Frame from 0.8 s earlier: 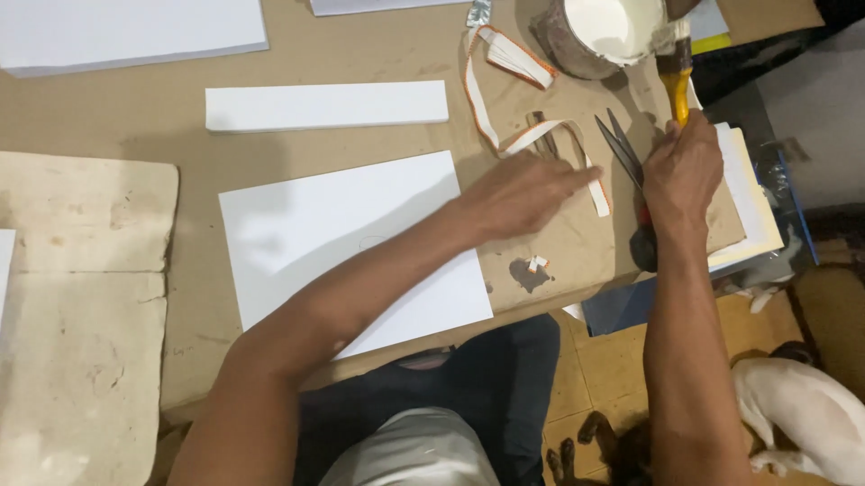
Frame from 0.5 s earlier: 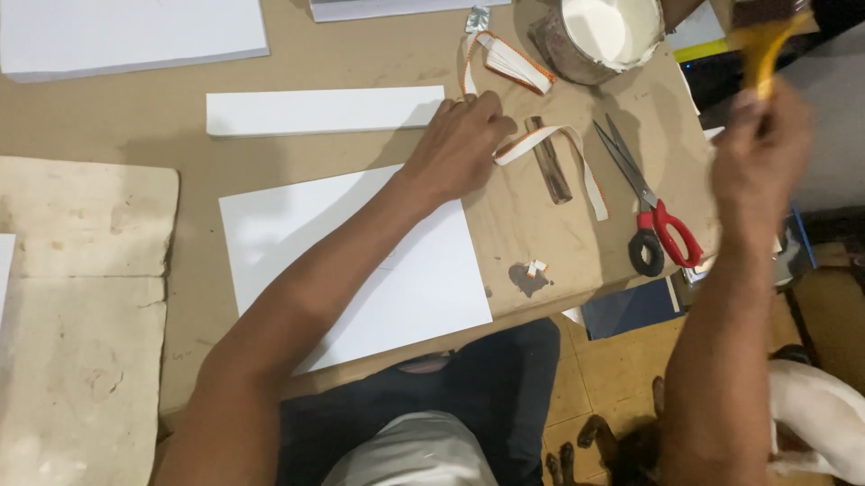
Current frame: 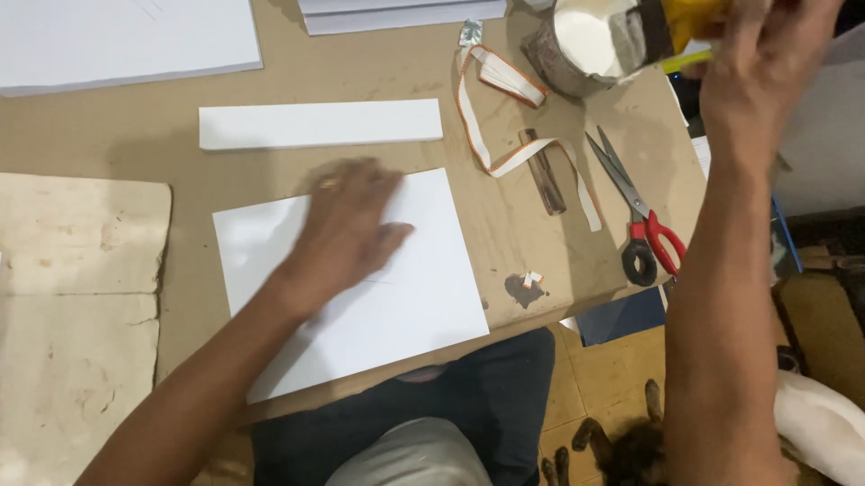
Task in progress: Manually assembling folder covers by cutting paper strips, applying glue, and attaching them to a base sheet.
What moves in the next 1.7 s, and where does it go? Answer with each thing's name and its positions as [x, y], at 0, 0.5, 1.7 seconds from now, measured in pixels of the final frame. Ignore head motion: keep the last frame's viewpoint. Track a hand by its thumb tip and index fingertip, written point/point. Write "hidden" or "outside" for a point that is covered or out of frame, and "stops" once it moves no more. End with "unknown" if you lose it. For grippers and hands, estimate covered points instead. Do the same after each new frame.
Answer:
yellow-handled glue brush: [689, 18] [636, 10] [714, 55]
left hand: [407, 230]/[400, 189] [367, 244]/[356, 198] [389, 376]/[398, 327]
right hand: outside outside [768, 15]/[783, 29]

